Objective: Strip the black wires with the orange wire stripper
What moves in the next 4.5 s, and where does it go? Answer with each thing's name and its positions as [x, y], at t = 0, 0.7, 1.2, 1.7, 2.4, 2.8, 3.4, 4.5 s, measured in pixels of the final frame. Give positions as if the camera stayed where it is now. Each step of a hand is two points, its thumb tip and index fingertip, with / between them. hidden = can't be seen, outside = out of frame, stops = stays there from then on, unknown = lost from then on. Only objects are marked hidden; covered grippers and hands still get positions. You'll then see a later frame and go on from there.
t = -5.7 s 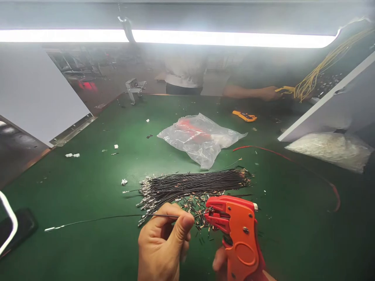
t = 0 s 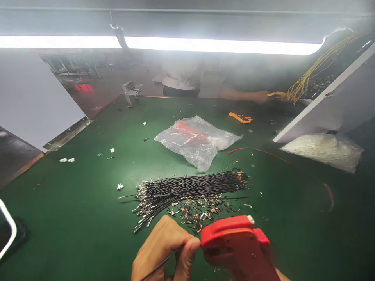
orange and red wire stripper: [241, 251] [224, 215] [212, 226] stops
black wire with metal terminal: [157, 268] [162, 266] hidden hidden hidden hidden hidden [158, 257]
left hand: [191, 234]/[197, 249] [191, 233]/[198, 233] [202, 233]/[207, 233] [205, 237]/[210, 230] [216, 248]/[222, 255] [216, 247]/[224, 249] [217, 244]/[222, 249] [194, 228]/[200, 247]
right hand: [222, 264]/[213, 268] [230, 233]/[230, 206] [224, 238]/[223, 208] [229, 237]/[220, 240] [231, 235]/[224, 241] [229, 229]/[223, 233] [227, 229]/[215, 232] [225, 217]/[219, 220]

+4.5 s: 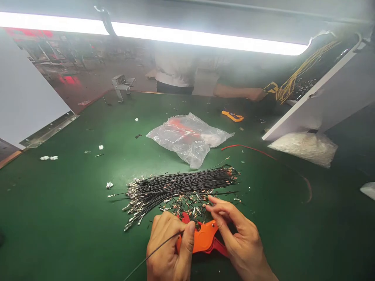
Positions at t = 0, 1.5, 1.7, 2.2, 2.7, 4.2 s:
orange and red wire stripper: [203, 237] [251, 194] [246, 193] [218, 224] [213, 228] [210, 229]
left hand: [186, 224]/[191, 242] [169, 228]/[176, 237] [174, 228]/[178, 242] [175, 236]/[182, 251] [182, 244]/[191, 258] [189, 243]/[196, 255]
right hand: [216, 212]/[210, 216] [255, 239]/[243, 200] [251, 246]/[231, 216] outside/[204, 243] outside/[196, 252] [219, 268]/[209, 275]

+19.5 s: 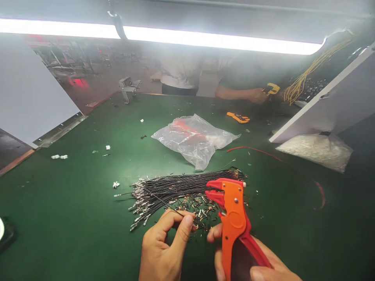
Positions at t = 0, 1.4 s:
left hand: [193, 216]/[196, 230] [178, 185]/[177, 192]

